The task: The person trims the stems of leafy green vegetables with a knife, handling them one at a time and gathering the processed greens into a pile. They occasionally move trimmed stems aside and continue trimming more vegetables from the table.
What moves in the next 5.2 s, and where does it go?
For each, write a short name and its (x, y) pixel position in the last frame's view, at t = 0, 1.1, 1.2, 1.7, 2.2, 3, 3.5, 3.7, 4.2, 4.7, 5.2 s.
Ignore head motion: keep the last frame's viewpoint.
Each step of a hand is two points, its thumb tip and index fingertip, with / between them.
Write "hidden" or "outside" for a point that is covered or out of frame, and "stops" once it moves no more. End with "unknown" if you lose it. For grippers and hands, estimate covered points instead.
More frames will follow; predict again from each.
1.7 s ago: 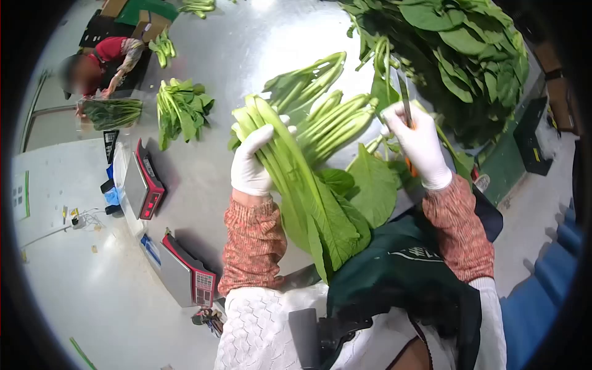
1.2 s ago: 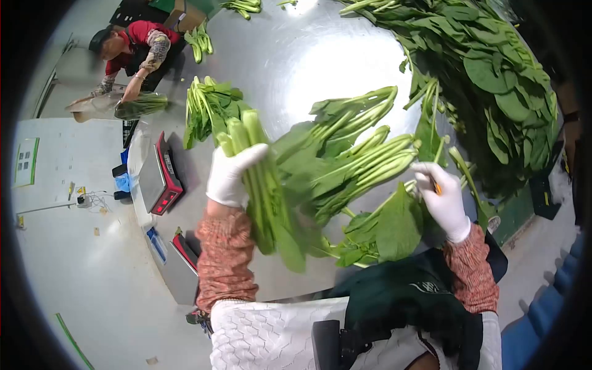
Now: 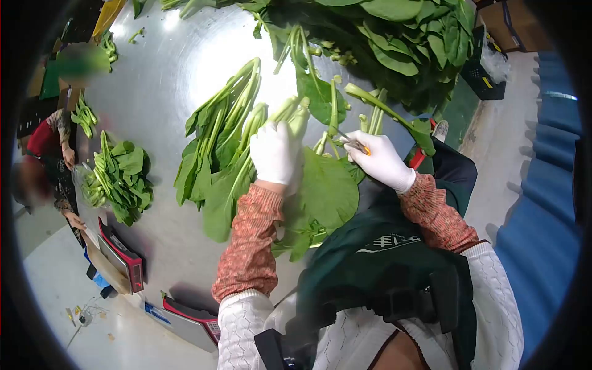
orange-handled knife: (358, 146) (341, 141) (334, 140) (405, 116) (392, 144) (365, 177) (325, 103) (317, 114) (354, 162) (351, 164) (321, 125)
bunch of leafy green stalks: (268, 148) (259, 186) (253, 186) (222, 196) (326, 183) (317, 189) (247, 215) (229, 232) (296, 192) (286, 191) (243, 252)
left hand: (292, 139)/(282, 127) (288, 185)/(276, 182) (278, 185)/(268, 180) (250, 186)/(242, 183) (339, 184)/(337, 171) (344, 193)/(340, 183) (272, 212)/(269, 202) (251, 221)/(246, 216) (317, 195)/(308, 170) (312, 196)/(305, 182) (238, 261)/(222, 229)
right hand: (349, 149)/(347, 144) (340, 145)/(339, 141) (335, 148)/(331, 138) (382, 132)/(382, 125) (370, 158)/(361, 144) (350, 187)/(348, 175) (320, 109)/(315, 102) (314, 117)/(308, 110) (330, 182)/(326, 162) (358, 163)/(336, 132) (326, 130)/(313, 116)

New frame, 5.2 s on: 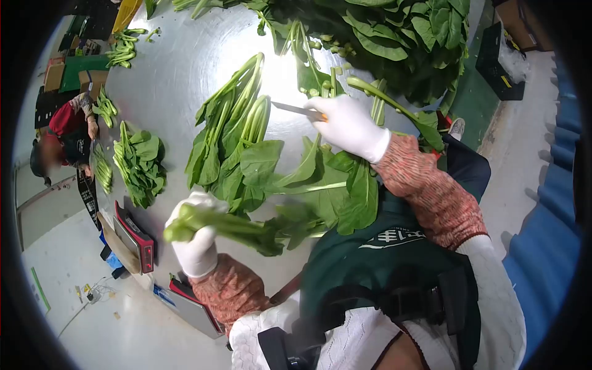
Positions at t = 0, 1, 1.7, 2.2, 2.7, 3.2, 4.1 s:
orange-handled knife: (313, 114) (304, 183) (338, 136) (338, 142) (339, 143) (340, 143) (327, 115)
bunch of leafy green stalks: (227, 227) (253, 181) (259, 191) (177, 208) (134, 192) (133, 167) (133, 167)
bunch of leafy green stalks: (225, 116) (225, 116) (225, 116) (225, 116) (225, 116) (225, 116) (277, 130)
left hand: (213, 230)/(205, 202) (265, 191)/(251, 166) (274, 190)/(263, 171) (122, 237)/(120, 224) (91, 186)/(97, 183) (205, 101)/(197, 95) (283, 120)/(288, 116)
right hand: (317, 118)/(306, 105) (294, 176)/(275, 183) (339, 141)/(329, 128) (330, 148)/(324, 140) (330, 147)/(330, 142) (330, 146)/(329, 142) (325, 114)/(316, 98)

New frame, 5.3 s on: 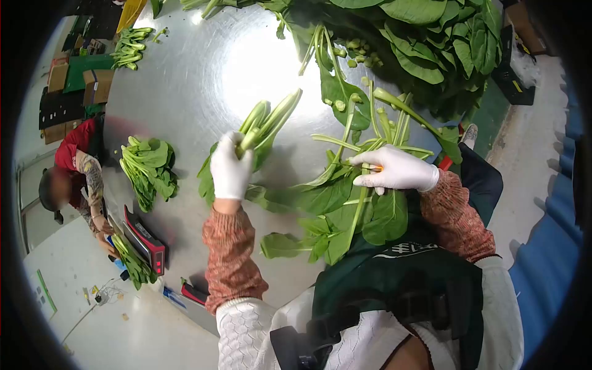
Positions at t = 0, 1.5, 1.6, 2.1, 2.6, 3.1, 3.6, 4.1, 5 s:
orange-handled knife: (372, 167) (352, 165) (350, 167) (350, 158) (358, 144) (383, 140) (384, 133) (373, 135) (342, 174)
bunch of leafy green stalks: (248, 143) (306, 174) (303, 179) (309, 180) (303, 204) (263, 167) (283, 110) (292, 165) (290, 192)
left hand: (250, 143)/(243, 141) (320, 187)/(315, 161) (321, 189)/(317, 165) (322, 182)/(319, 164) (302, 181)/(325, 175) (285, 162)/(280, 161) (292, 112)/(284, 102) (316, 171)/(311, 155) (296, 178)/(296, 156)
right hand: (357, 180)/(361, 175) (329, 186)/(338, 173) (329, 184)/(344, 174) (326, 174)/(346, 166) (337, 162)/(336, 140) (362, 154)/(371, 149) (375, 137)/(372, 121) (364, 135)/(357, 134) (322, 189)/(312, 168)

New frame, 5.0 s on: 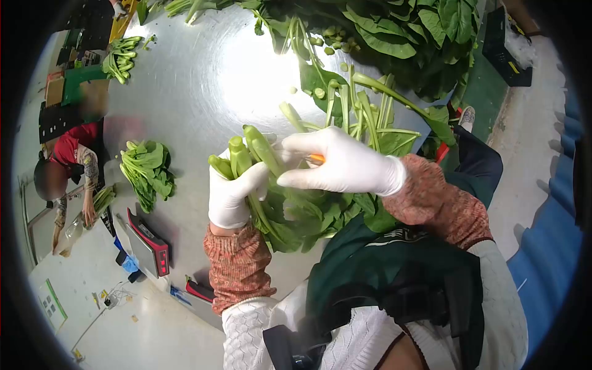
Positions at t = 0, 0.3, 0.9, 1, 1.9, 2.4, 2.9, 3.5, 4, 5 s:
orange-handled knife: (310, 157) (298, 141) (328, 134) (331, 137) (308, 137) (418, 140) (466, 128) (473, 137) (486, 160) (484, 45)
bunch of leafy green stalks: (268, 180) (266, 191) (215, 188) (209, 184) (143, 166) stops
loose leaf and stem trimmings: (350, 203) (350, 203) (350, 203) (350, 203) (334, 193) (388, 183) (449, 153) (436, 139) stops
large heap of leafy greens: (402, 37) (402, 37) (402, 37) (402, 37) (402, 37) (402, 37) (402, 37) (402, 37) (402, 37) outside
left hand: (263, 163)/(265, 143) (239, 166)/(243, 151) (152, 176)/(154, 171) (146, 170)/(150, 165) (330, 247)/(280, 221) (371, 191)/(363, 164) (452, 175)/(463, 143) (294, 217)/(269, 221) (477, 178)/(481, 148) outside
right hand: (289, 172)/(280, 153) (275, 162)/(275, 157) (310, 147)/(311, 157) (314, 148)/(314, 157) (299, 143)/(289, 125) (401, 146)/(395, 122) (459, 131)/(464, 123) (470, 131)/(467, 133) (485, 140)/(479, 138) (481, 22)/(475, 27)

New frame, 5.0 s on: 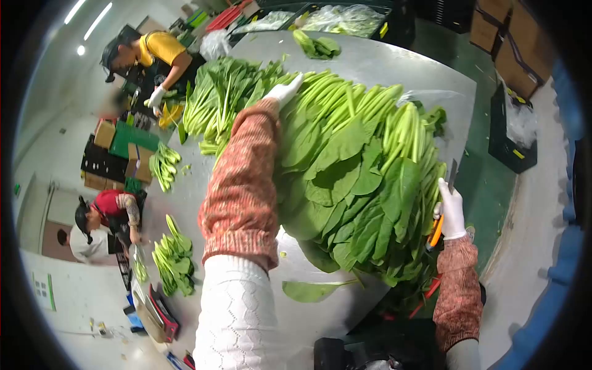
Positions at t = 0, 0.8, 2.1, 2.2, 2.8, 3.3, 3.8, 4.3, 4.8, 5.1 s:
orange-handled knife: (444, 203) hidden (352, 325) (371, 300) (402, 298) (424, 296) (478, 298) (419, 319) (334, 302) (297, 286)
large heap of leafy greens: (356, 171) (362, 178) (243, 281) (243, 281) (243, 281) (243, 281) (243, 285) (244, 287) (255, 275) (258, 285)
clear plastic strip: (426, 95) (426, 95) (426, 95) (426, 95) (381, 207) (406, 241) (411, 245) (389, 236) stops
left hand: (306, 76)/(288, 90) (302, 87)/(311, 89) (166, 238)/(161, 221) (165, 279)/(152, 259) (278, 361)/(273, 356) (216, 363)/(204, 358) (200, 314)/(212, 305) (206, 297)/(218, 289) (206, 292)/(218, 283) (188, 330)/(186, 322)
right hand: (442, 180)/(440, 183) (431, 174)/(414, 174) (349, 308)/(346, 299) (360, 286)/(358, 276) (419, 231)/(422, 229) (404, 310)/(409, 304) (472, 292)/(482, 282) (411, 310)/(412, 296) (316, 301)/(312, 289) (269, 285)/(277, 272)

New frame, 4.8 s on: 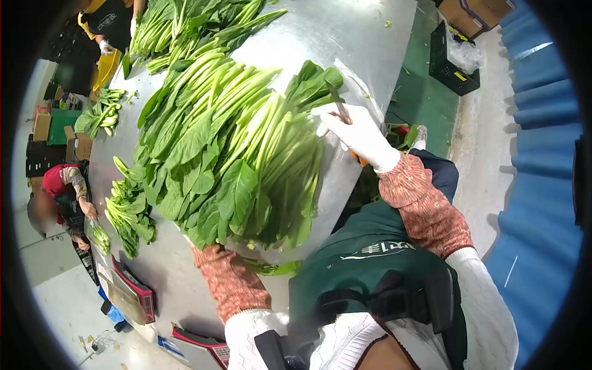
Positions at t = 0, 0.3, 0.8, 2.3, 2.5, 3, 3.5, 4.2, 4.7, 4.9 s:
orange-handled knife: (344, 116) (301, 101) (351, 127) (389, 174) (405, 154) (367, 162) (406, 167) (396, 184) (412, 170) (416, 173)
green stalk with yellow flowers: (268, 266) (268, 266) (254, 263) (338, 221) (386, 175) hidden hidden hidden hidden hidden
single leafy green stalk: hidden hidden hidden (336, 176) (336, 176) (350, 158) (324, 165) (379, 184) (384, 178) (388, 181)
left hand: (173, 205)/(185, 190) (162, 263)/(157, 254) (240, 254)/(224, 261) (358, 227)/(356, 209) (391, 188)/(373, 168) (365, 209)/(363, 206) (320, 186)/(318, 176) (383, 187)/(382, 176) (392, 186)/(387, 163) (397, 189)/(392, 161)
right hand: (325, 116)/(314, 113) (271, 97)/(272, 98) (329, 120)/(322, 113) (376, 170)/(368, 169) (392, 146)/(386, 142) (359, 163)/(363, 159) (393, 164)/(395, 149) (397, 178)/(392, 162) (395, 176)/(391, 167) (402, 178)/(396, 166)

